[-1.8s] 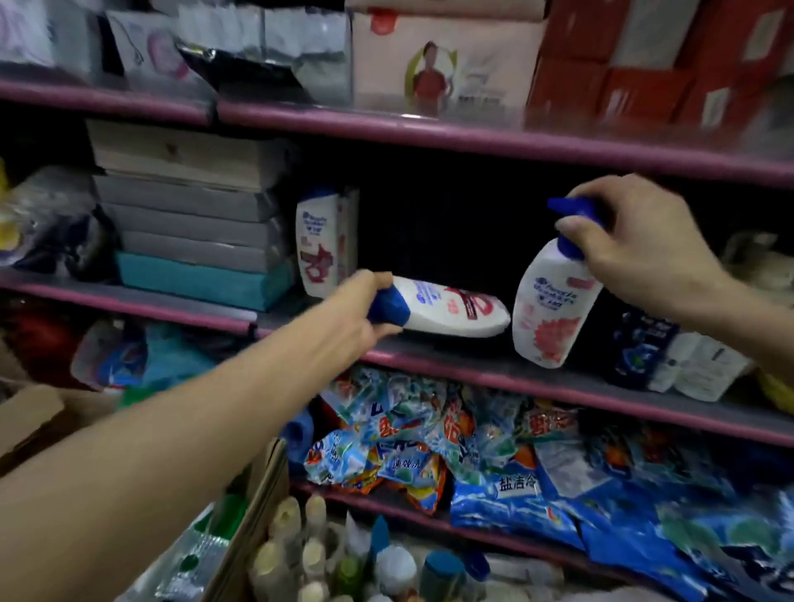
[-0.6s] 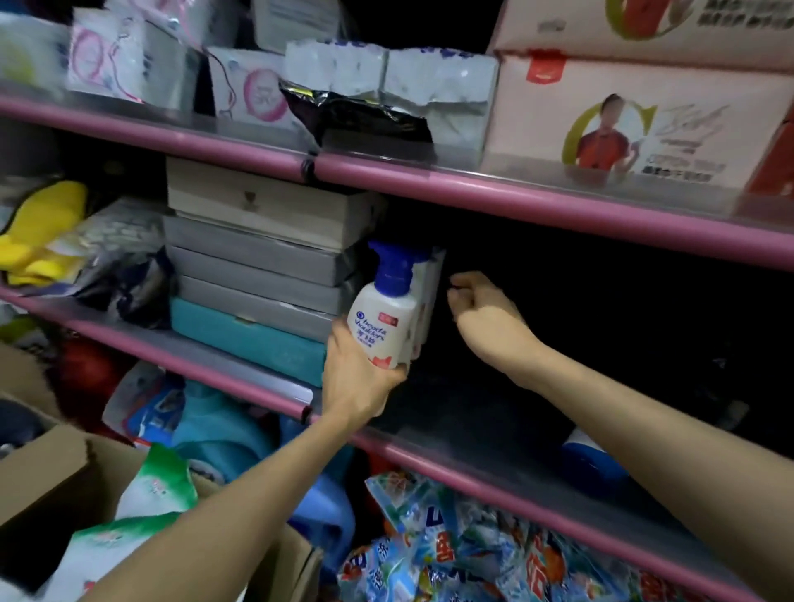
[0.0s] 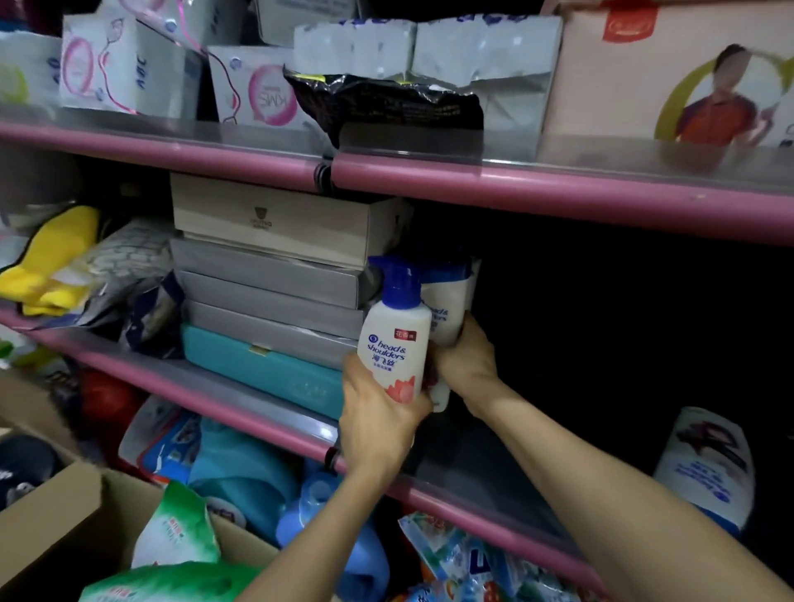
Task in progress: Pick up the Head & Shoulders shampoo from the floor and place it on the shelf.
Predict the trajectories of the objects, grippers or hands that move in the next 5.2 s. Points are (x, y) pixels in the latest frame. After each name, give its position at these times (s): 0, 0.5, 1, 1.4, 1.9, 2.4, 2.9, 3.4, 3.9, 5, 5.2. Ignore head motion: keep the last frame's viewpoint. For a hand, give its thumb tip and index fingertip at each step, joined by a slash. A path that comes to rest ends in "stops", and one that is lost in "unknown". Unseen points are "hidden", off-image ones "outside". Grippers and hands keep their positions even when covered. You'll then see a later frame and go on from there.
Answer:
Head & Shoulders pump bottle: (393, 345) (426, 339) (436, 325) (436, 326) (459, 342) stops
Head & Shoulders bottle with blue cap: (705, 472) (705, 472) (705, 472) (705, 472) (705, 472) (705, 472) (705, 472) (705, 472) (687, 468) (674, 449) (626, 432)
Head & Shoulders bottle with blue cap: (447, 317) (609, 391) (611, 386) (615, 388) (605, 403) (440, 381) (406, 356) (407, 367) (474, 376) stops
left hand: (424, 396)/(372, 365) (457, 399)/(398, 368) (460, 373)/(409, 349) (460, 373)/(407, 350) (457, 435)/(422, 396) (450, 451)/(408, 399) (415, 400)/(381, 389) (420, 405)/(385, 397) (487, 489)/(474, 446) (693, 492)/(674, 445) (654, 469)/(642, 439)
right hand: (419, 336)/(436, 321) (566, 395)/(605, 380) (561, 412)/(589, 393) (561, 414)/(586, 392) (544, 424)/(570, 397) (424, 435)/(454, 404) (406, 402)/(417, 379) (411, 403)/(423, 381) (626, 483)/(648, 430) (765, 352)/(705, 370) (694, 331)/(654, 352)

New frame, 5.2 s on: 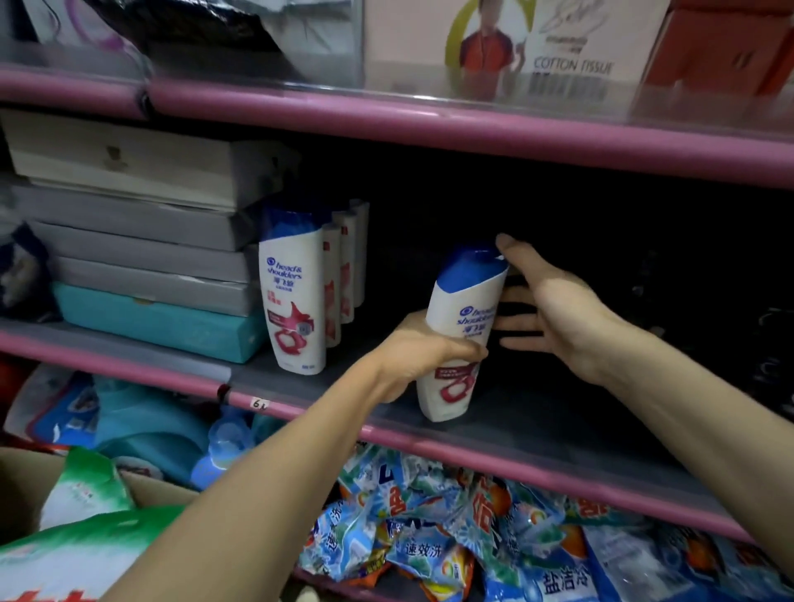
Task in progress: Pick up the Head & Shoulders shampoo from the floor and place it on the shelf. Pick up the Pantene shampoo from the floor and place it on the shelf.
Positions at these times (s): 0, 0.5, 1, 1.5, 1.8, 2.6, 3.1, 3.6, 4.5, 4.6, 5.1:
Head & Shoulders bottle with blue cap: (462, 333) (442, 338) (290, 305) (258, 296) (262, 295) (258, 295) (254, 295) (251, 295) (250, 309) stops
left hand: (483, 359)/(479, 338) (461, 368)/(467, 345) (322, 330)/(242, 258) (307, 344)/(240, 300) (293, 341)/(251, 330) (312, 346)/(254, 333) (314, 344)/(254, 333) (314, 345)/(255, 333) (283, 418)/(254, 398) (298, 468)/(283, 447) outside
right hand: (495, 241)/(478, 264) (459, 253)/(451, 252) (274, 277)/(308, 236) (254, 298)/(302, 282) (282, 343)/(302, 345) (331, 347)/(329, 362) (332, 346)/(327, 363) (333, 347)/(327, 362) (334, 416)/(324, 422) (341, 462)/(330, 462) outside

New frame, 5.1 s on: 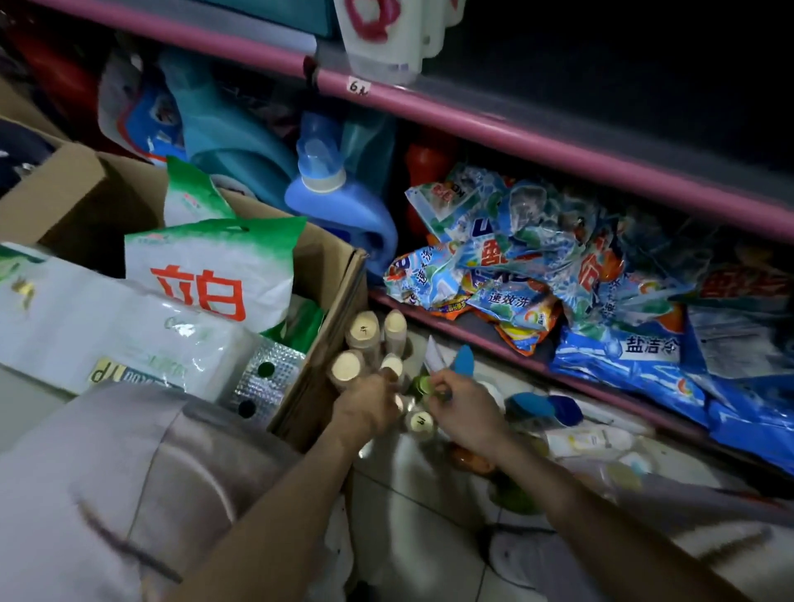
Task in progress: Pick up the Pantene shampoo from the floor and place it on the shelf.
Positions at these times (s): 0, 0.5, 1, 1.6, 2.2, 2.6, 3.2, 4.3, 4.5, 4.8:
small Pantene bottle with gold cap: (398, 407) (393, 418) (387, 428) (689, 98) outside outside outside outside outside outside
small Pantene bottle with gold cap: (419, 429) (442, 429) (466, 428) outside outside outside stops
left hand: (402, 399)/(397, 382) (396, 403)/(400, 385) (389, 383)/(368, 370) outside/(494, 23) outside unknown
right hand: (425, 395)/(424, 384) (416, 422)/(411, 398) (485, 413)/(495, 393) outside outside (678, 76)/(724, 11) outside outside outside outside

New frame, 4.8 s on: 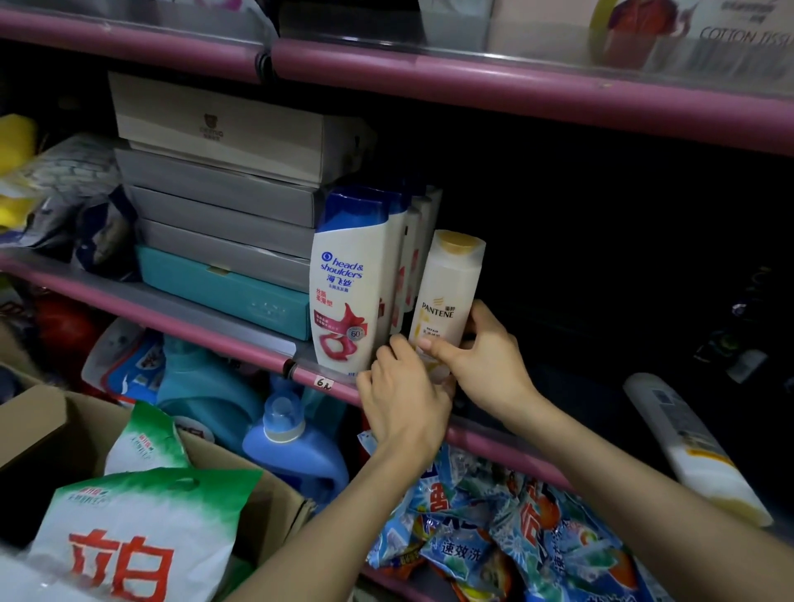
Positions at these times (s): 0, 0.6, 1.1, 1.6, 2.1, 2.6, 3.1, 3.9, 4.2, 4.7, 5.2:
small Pantene bottle with gold cap: (444, 305) (421, 313) (412, 313) (413, 316) (417, 322) (417, 322) (417, 322) (417, 322) (413, 325) (409, 323) (407, 324)
small Pantene bottle with gold cap: (695, 449) (695, 449) (695, 449) (695, 449) (678, 414) (724, 449) (672, 394) (645, 392) (517, 337) (453, 295) (450, 292)
left hand: (440, 364)/(407, 347) (427, 376)/(384, 365) (415, 374)/(377, 367) (411, 380)/(379, 366) (640, 483)/(661, 452) (701, 517)/(721, 430) (684, 413)/(627, 371) (583, 415)/(562, 349) (461, 223)/(476, 197) (443, 242)/(451, 226) (438, 248)/(444, 237)
right hand: (418, 338)/(442, 314) (397, 347)/(422, 318) (390, 346)/(414, 318) (394, 359)/(420, 328) (649, 453)/(649, 409) (706, 483)/(699, 422) (693, 316)/(682, 301) (594, 421)/(616, 393) (483, 375)/(509, 354) (415, 356)/(431, 337) (413, 361)/(423, 338)

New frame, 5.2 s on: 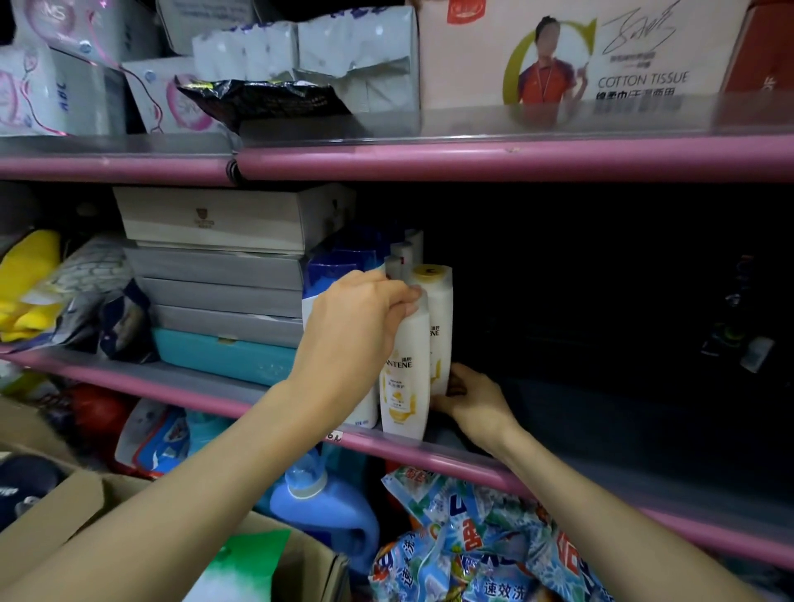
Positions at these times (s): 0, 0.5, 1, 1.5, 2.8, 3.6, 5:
larger Pantene bottle with gold cap: hidden hidden hidden outside outside outside (651, 450)
left hand: (412, 297)/(418, 284) (413, 296)/(417, 283) (411, 296)/(415, 282) (444, 374)/(450, 358) outside outside (754, 556)/(644, 458)
right hand: (418, 399)/(424, 374) (414, 405)/(418, 379) (414, 407)/(416, 380) (459, 420)/(461, 385) outside outside outside

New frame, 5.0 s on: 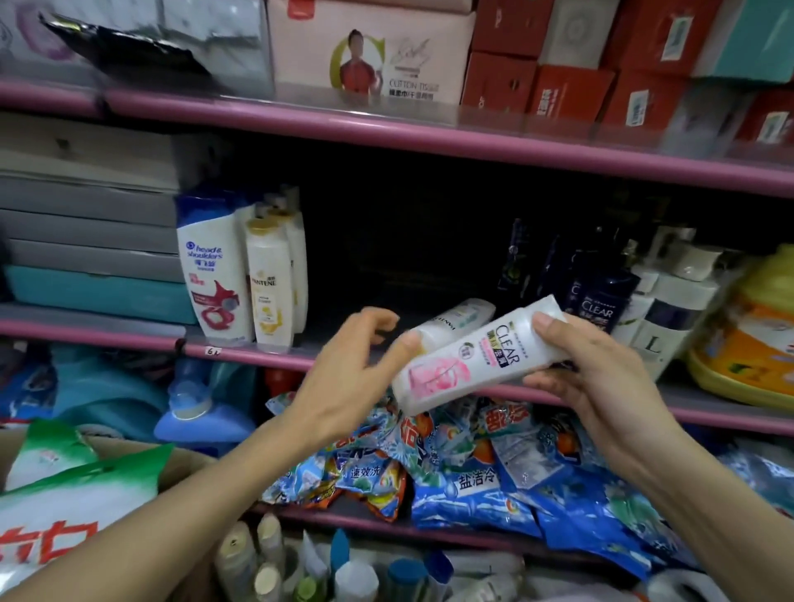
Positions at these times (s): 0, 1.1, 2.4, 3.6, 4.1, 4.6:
larger Pantene bottle with gold cap: (449, 326) (449, 326) (449, 326) (396, 298) (405, 297) (398, 290)
white and pink Clear bottle: (481, 356) (352, 296) (306, 291) (485, 339) (470, 343) (470, 343)
left hand: (417, 336)/(401, 318) (384, 333)/(359, 318) (334, 335)/(302, 333) (393, 268)/(362, 253) (445, 222)/(429, 203) (394, 192)/(393, 219)
right hand: (535, 320)/(516, 321) (353, 261)/(368, 236) (309, 257)/(319, 233) (504, 363)/(467, 328) (404, 268)/(429, 228) (367, 260)/(417, 232)

